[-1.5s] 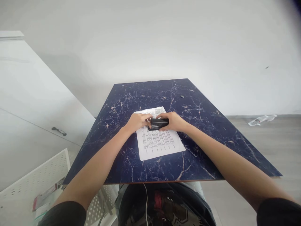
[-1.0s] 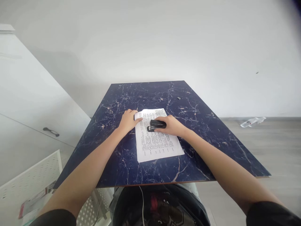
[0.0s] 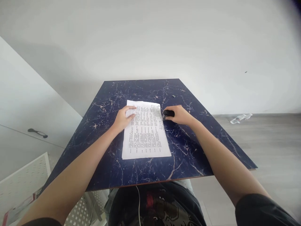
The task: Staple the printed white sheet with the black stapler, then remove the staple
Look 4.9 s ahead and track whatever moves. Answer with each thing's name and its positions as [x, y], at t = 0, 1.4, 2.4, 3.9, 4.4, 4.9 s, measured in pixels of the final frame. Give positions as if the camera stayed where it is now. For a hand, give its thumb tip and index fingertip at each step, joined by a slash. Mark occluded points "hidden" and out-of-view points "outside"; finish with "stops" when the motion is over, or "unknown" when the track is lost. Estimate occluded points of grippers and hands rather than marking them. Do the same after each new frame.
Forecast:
black stapler: [169, 115] [164, 115] [173, 111] [185, 124] [194, 125] [194, 125]
printed white sheet: [146, 129] [147, 131] [149, 133] [186, 132] [195, 132] [195, 132]
left hand: [134, 114]/[136, 109] [135, 116]/[138, 110] [137, 120]/[139, 117] [120, 115]/[124, 110] stops
right hand: [167, 117]/[163, 113] [163, 108]/[165, 116] [174, 101]/[176, 111] [181, 115]/[173, 119] [177, 103]/[174, 97] [173, 108]/[168, 99]

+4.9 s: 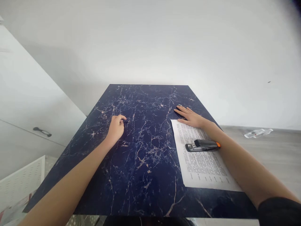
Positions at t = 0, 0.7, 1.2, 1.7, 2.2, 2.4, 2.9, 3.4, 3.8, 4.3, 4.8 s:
black stapler: [203, 146] [203, 146] [203, 146] [203, 146] [203, 146] [203, 146] [116, 136] [114, 135] [117, 136] [118, 138] [119, 136]
printed white sheet: [203, 154] [203, 154] [203, 154] [203, 154] [203, 154] [115, 145] [108, 147] [105, 147] stops
left hand: [120, 122]/[126, 120] [121, 121]/[127, 120] [117, 119]/[124, 117] [106, 117]/[111, 113] [108, 121]/[109, 117] [108, 121]/[109, 117] [108, 121]/[109, 117] [100, 112]/[101, 112] [99, 112]/[101, 112] [94, 110]/[98, 112] [90, 112]/[95, 115]
right hand: [179, 120]/[174, 109] [160, 116]/[163, 105] [149, 108]/[155, 105] [131, 107]/[134, 105] [119, 107]/[114, 105] [116, 108]/[111, 108] [106, 127]/[106, 125] [111, 144]/[111, 136] [115, 130]/[114, 134] [116, 134]/[110, 135] [110, 142]/[108, 137]

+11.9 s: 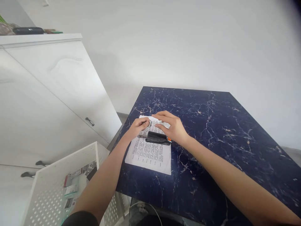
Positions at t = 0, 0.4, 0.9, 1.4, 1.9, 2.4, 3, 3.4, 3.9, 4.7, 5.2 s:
silver staple strip: hidden [150, 121] [148, 126] [156, 115] [161, 110] [212, 117] [211, 116] [210, 115] [171, 110] [153, 109] [153, 109]
silver staple strip: hidden hidden hidden hidden [138, 113] [138, 126] [141, 134] hidden hidden hidden hidden
left hand: [149, 122]/[147, 127] [149, 121]/[150, 125] [140, 116]/[142, 120] [137, 117]/[140, 120] [139, 117]/[140, 114] [142, 129]/[144, 128] [147, 139]/[148, 139] [146, 140]/[147, 139] [140, 136]/[144, 136] [143, 136]/[147, 135] [144, 130]/[146, 129]
right hand: [157, 125]/[152, 119] [153, 124]/[151, 127] [150, 125]/[153, 126] [155, 116]/[158, 117] [162, 110]/[165, 112] [212, 117]/[215, 118] [192, 119]/[192, 119] [210, 116]/[210, 116] [172, 111]/[172, 109] [164, 146]/[159, 137] [162, 144]/[159, 137]

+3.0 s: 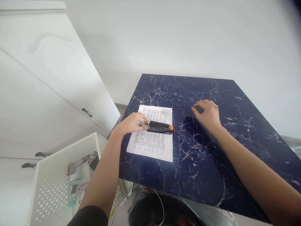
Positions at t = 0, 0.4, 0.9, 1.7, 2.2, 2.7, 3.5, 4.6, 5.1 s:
black stapler: [160, 128] [160, 128] [160, 128] [160, 127] [160, 127] [158, 126] [208, 130] [205, 130] [204, 130]
printed white sheet: [152, 134] [152, 134] [152, 134] [152, 134] [152, 134] [152, 134] [201, 136] stops
silver staple strip: [213, 104] [212, 104] [173, 99] [153, 98] stops
left hand: [149, 128]/[150, 128] [147, 129]/[148, 129] [141, 125]/[146, 125] [145, 126]/[148, 125] [145, 119]/[147, 118] [136, 112]/[138, 110] [186, 115]/[191, 113] [188, 112]/[192, 115] [189, 112]/[194, 114]
right hand: [196, 108]/[195, 107] [212, 104]/[212, 104] [174, 99]/[174, 97] [166, 135]/[161, 127] [164, 133]/[161, 126] [159, 133]/[158, 127] [219, 132]/[211, 119] [228, 134]/[218, 131] [218, 135]/[211, 129]

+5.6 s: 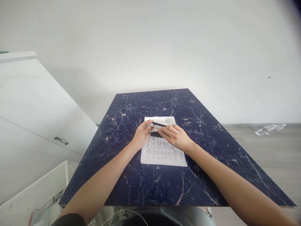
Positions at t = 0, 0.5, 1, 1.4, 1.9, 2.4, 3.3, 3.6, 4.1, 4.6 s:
black stapler: [160, 130] [166, 134] [161, 133] [167, 135] [167, 135] [167, 135] [165, 134] [166, 135] [164, 135] [163, 135]
silver staple strip: hidden hidden hidden [192, 116] [186, 110] stops
left hand: [153, 126]/[152, 121] [147, 123]/[143, 120] [162, 138]/[155, 131] [127, 117]/[127, 113] [125, 120]/[128, 118] [150, 128]/[153, 127] [154, 133]/[157, 134] [150, 134]/[155, 132] [155, 133]/[159, 131] [150, 127]/[148, 122]
right hand: [166, 133]/[156, 133] [167, 138]/[168, 134] [161, 141]/[155, 137] [189, 118]/[192, 117] [192, 118]/[189, 117] [169, 133]/[165, 125] [165, 139]/[161, 132] [168, 140]/[163, 134] [166, 140]/[164, 136] [163, 138]/[160, 130]

